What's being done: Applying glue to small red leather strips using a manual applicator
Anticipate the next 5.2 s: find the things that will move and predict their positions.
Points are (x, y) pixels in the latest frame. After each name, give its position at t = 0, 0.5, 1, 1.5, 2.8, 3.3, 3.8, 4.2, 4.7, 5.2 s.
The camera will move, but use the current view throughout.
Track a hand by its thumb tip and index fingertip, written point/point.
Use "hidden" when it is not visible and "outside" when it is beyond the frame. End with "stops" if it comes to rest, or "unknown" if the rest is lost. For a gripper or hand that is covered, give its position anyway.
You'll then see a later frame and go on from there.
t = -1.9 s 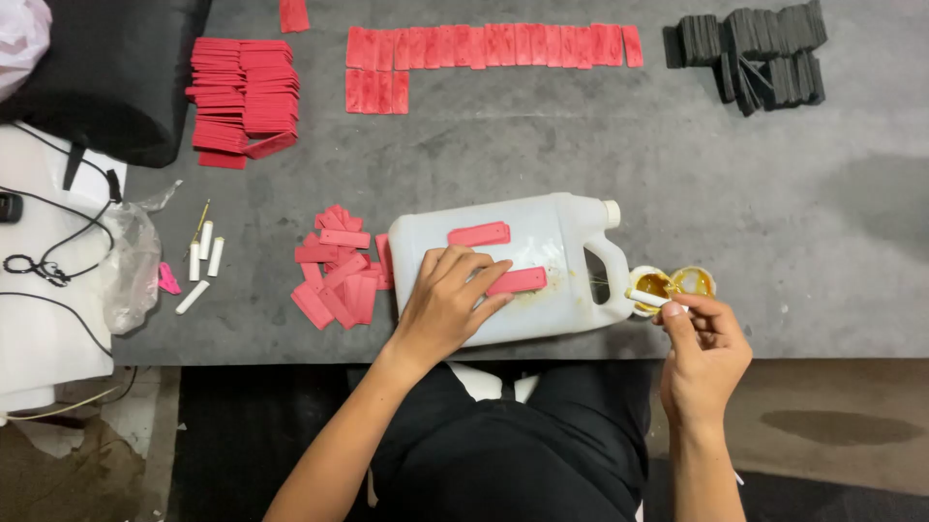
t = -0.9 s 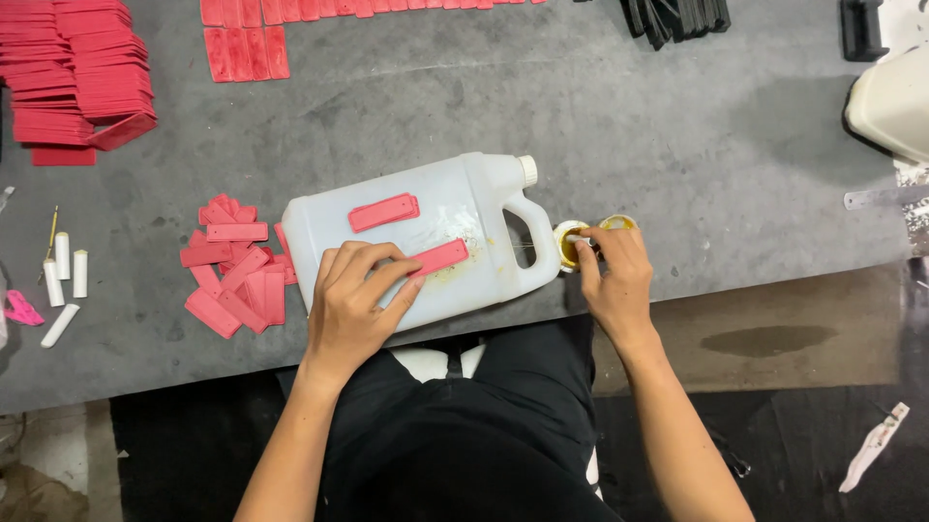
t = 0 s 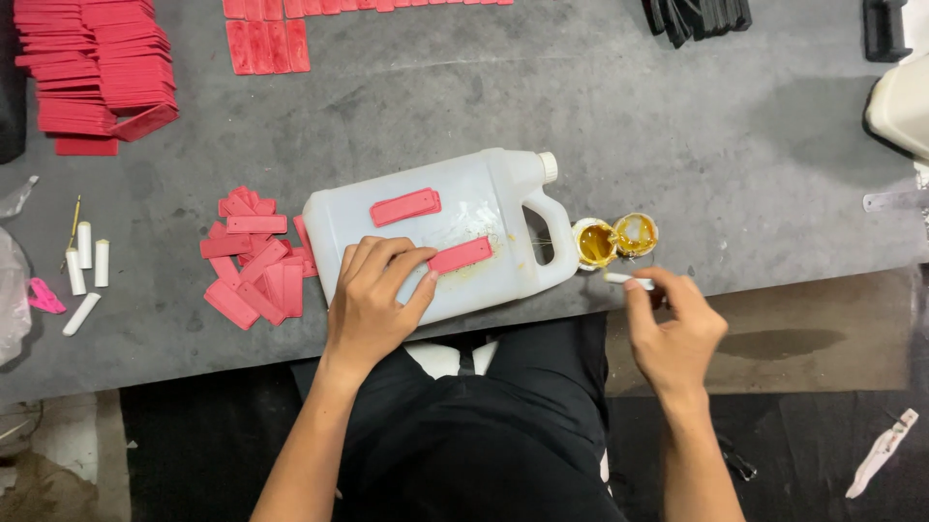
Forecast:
white glue applicator stick: (627, 280) (539, 259) (452, 276) (479, 251) (440, 279) (432, 277) (426, 270) (429, 267) (471, 267) (458, 259)
left hand: (434, 267)/(433, 255) (430, 271)/(427, 265) (419, 269)/(421, 259) (397, 259)/(412, 247) (382, 254)/(402, 240) (383, 254)/(402, 241) (383, 254)/(401, 239) (382, 254)/(401, 239) (387, 254)/(404, 241) (394, 255)/(407, 242)
right hand: (634, 279)/(636, 273) (556, 264)/(558, 251) (456, 280)/(453, 275) (487, 257)/(487, 252) (444, 278)/(437, 276) (440, 283)/(434, 283) (435, 274)/(428, 272) (437, 273)/(429, 271) (478, 273)/(474, 271) (466, 262)/(463, 258)

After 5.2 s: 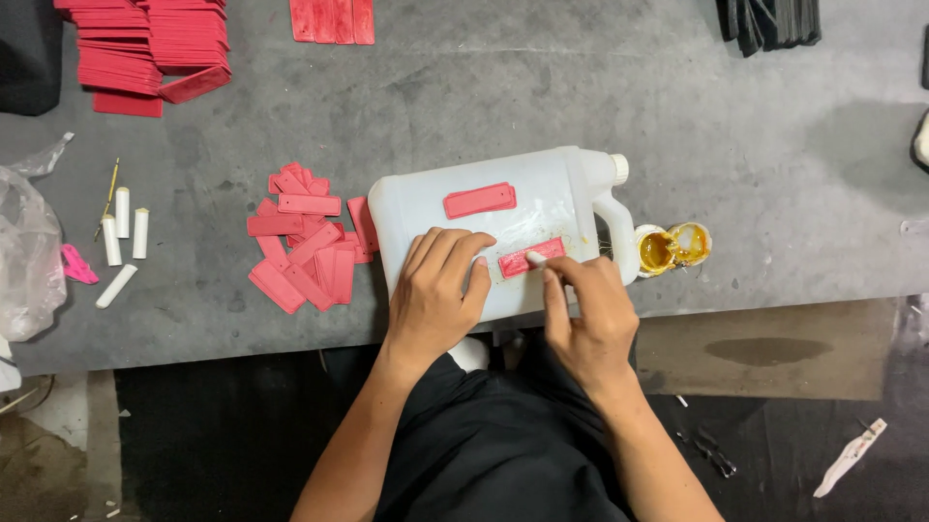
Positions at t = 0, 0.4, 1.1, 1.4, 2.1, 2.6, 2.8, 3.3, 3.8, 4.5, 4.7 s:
white glue applicator stick: (543, 262) (544, 252) (567, 248) (552, 259) (583, 258) (532, 289) (653, 278) (670, 256) (672, 295) (590, 249) (570, 250)
right hand: (551, 266)/(548, 262) (558, 252)/(554, 247) (574, 254)/(570, 250) (562, 261)/(557, 260) (594, 261)/(588, 260) (541, 297)/(537, 298) (658, 283)/(664, 278) (673, 252)/(673, 250) (676, 295)/(677, 290) (591, 248)/(588, 243) (573, 255)/(571, 249)

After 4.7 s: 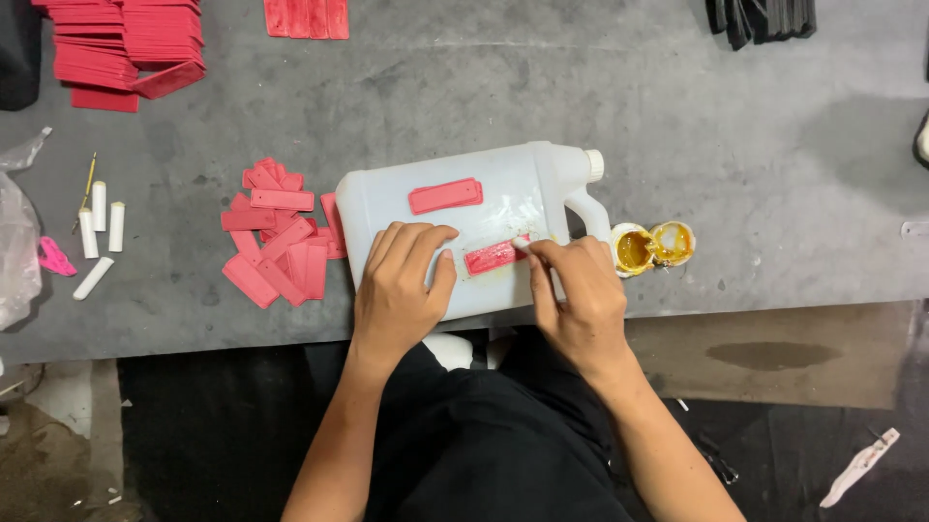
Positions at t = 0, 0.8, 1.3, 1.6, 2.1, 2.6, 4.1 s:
white glue applicator stick: (528, 248) (542, 252) (535, 260) (527, 259) (498, 270) (543, 260) (581, 180)
small red leather strip: (496, 254) (496, 254) (496, 254) (496, 254) (496, 254) (496, 254) (379, 55)
left hand: (443, 248)/(455, 234) (440, 248)/(455, 235) (439, 248)/(454, 235) (435, 247)/(452, 230) (429, 245)/(451, 233) (447, 257)/(458, 250) (389, 91)/(356, 83)
right hand: (532, 253)/(529, 247) (550, 258)/(545, 256) (544, 267)/(537, 265) (533, 265)/(530, 262) (505, 271)/(501, 268) (556, 266)/(551, 262) (596, 180)/(595, 180)

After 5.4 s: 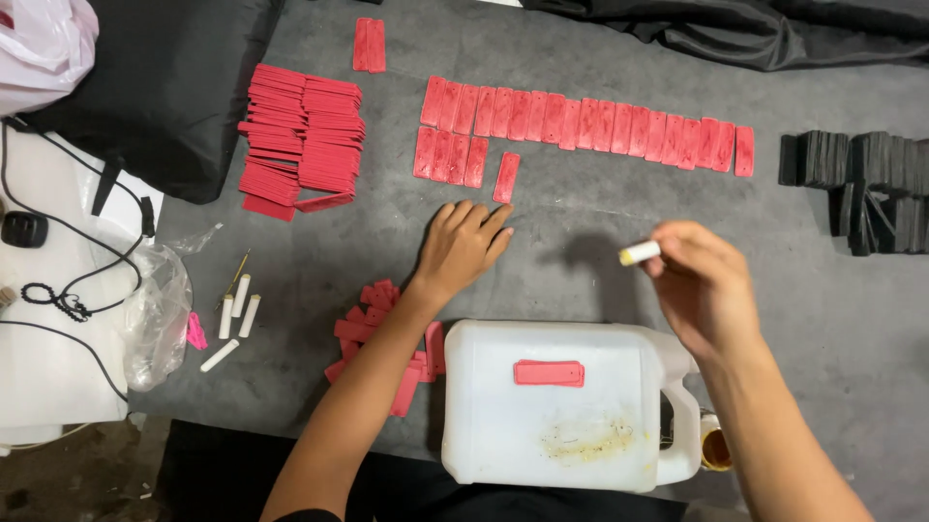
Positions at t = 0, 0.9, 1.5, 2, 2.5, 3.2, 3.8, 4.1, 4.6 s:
white glue applicator stick: (644, 251) (524, 142) (521, 141) (675, 217) (858, 510) (750, 474) (774, 519) outside outside
small red leather strip: (507, 177) (493, 164) (489, 163) (497, 167) stops
small red leather strip: (547, 373) (547, 373) (547, 373) (547, 373) (548, 374) (610, 466) stops
left hand: (509, 227)/(508, 207) (500, 217)/(497, 196) (500, 216)/(490, 195) (487, 220)/(490, 225) (533, 390)/(533, 370) (593, 481)/(593, 464) (588, 471)/(589, 460) (587, 474)/(591, 459) (575, 477)/(582, 466)
right hand: (666, 246)/(655, 240) (541, 135)/(533, 135) (537, 132)/(529, 133) (706, 213)/(690, 204) outside/(880, 521) (749, 472)/(755, 470) (776, 512)/(777, 515) outside outside

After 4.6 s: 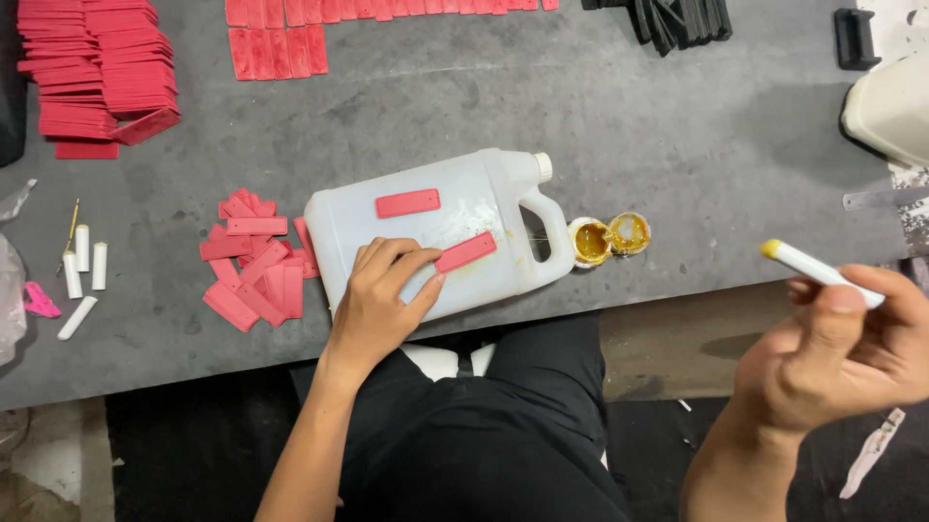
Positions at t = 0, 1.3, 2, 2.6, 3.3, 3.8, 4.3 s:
white glue applicator stick: (822, 273) (492, 249) (447, 265) (440, 258) (444, 261) (434, 264) (435, 269)
left hand: (438, 274)/(438, 258) (434, 267)/(427, 259) (389, 256)/(410, 238) stops
right hand: (851, 289)/(847, 277) (495, 253)/(494, 248) (449, 269)/(449, 262) (447, 263)/(444, 255) (449, 260)/(443, 257) (440, 262)/(433, 260) (443, 270)/(436, 268)

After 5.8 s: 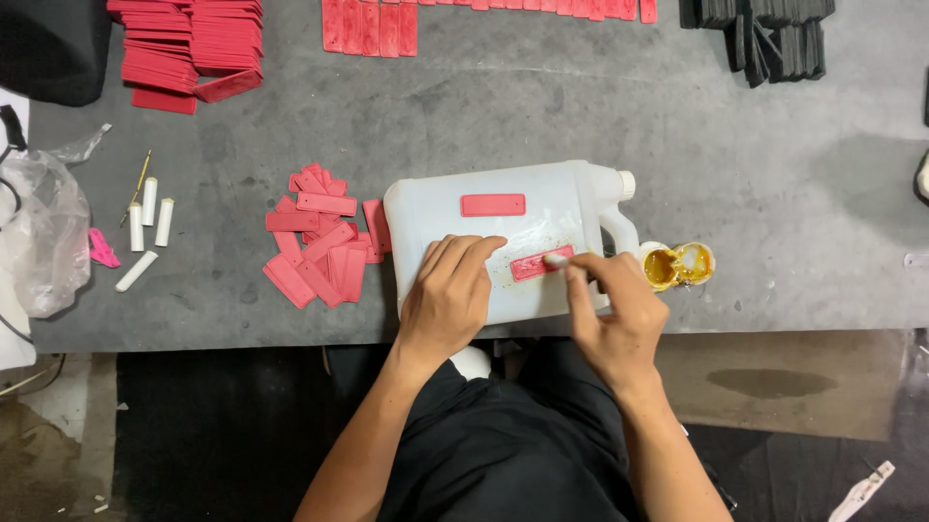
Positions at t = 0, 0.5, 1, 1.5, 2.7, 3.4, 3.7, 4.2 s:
white glue applicator stick: (562, 261) (560, 271) (589, 265) (585, 254) (586, 260) (578, 268) (536, 285) (572, 264)
left hand: (471, 258)/(502, 242) (472, 257)/(503, 241) (473, 257)/(503, 239) (501, 267)/(510, 250) (517, 274)/(509, 262) (513, 278)/(510, 262) (488, 268)/(507, 249) (474, 265)/(504, 248)
right hand: (573, 265)/(568, 262) (566, 278)/(560, 275) (596, 268)/(592, 266) (593, 256)/(586, 254) (594, 258)/(588, 258) (585, 272)/(578, 272) (541, 292)/(534, 290) (577, 268)/(573, 265)

